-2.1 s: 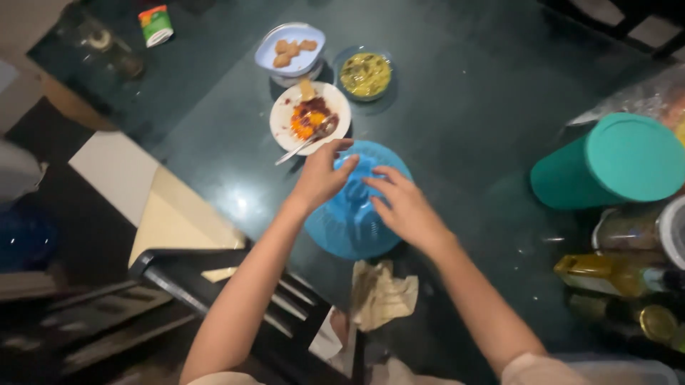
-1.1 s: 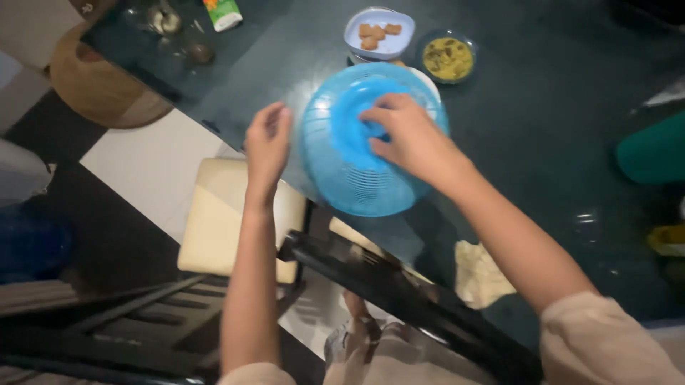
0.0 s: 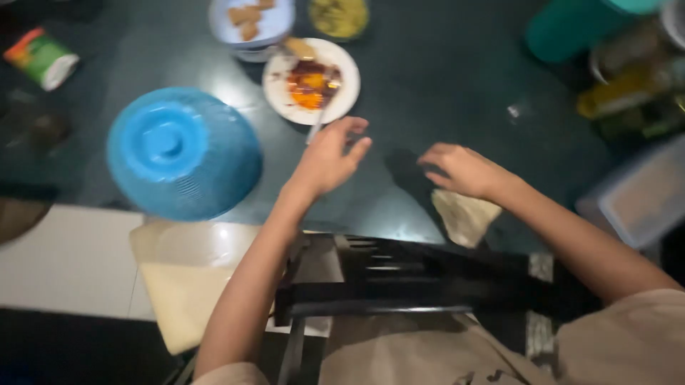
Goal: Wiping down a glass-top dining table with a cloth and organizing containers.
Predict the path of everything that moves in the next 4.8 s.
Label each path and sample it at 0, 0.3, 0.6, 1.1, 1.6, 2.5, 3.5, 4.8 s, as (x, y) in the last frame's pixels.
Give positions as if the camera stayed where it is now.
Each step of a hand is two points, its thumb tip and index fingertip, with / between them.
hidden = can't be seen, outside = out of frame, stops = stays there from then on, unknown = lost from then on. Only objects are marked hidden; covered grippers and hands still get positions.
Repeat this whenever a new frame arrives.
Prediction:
beige wiping cloth: (464, 215) (460, 201) (474, 215) (682, 243) outside outside outside outside
left hand: (365, 140)/(361, 121) (460, 174)/(460, 157) (534, 195)/(533, 178) outside outside outside outside outside
right hand: (429, 178)/(420, 164) (477, 230)/(465, 204) (512, 225)/(506, 213) outside outside outside outside outside

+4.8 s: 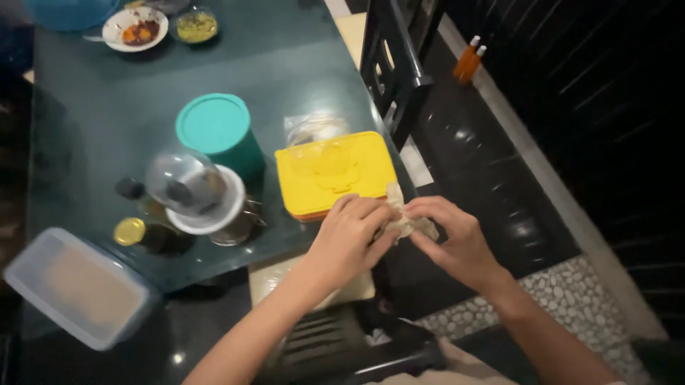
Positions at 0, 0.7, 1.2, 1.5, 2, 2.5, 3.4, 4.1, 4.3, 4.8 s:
beige wiping cloth: (402, 216) (474, 158) (496, 102) (501, 52) outside outside outside outside outside outside
left hand: (392, 234)/(394, 214) (472, 174)/(473, 159) (499, 119)/(500, 101) (503, 69)/(505, 49) outside outside outside outside outside outside
right hand: (411, 233)/(411, 214) (479, 173)/(480, 154) (500, 120)/(500, 102) (508, 69)/(506, 51) outside outside outside outside outside outside

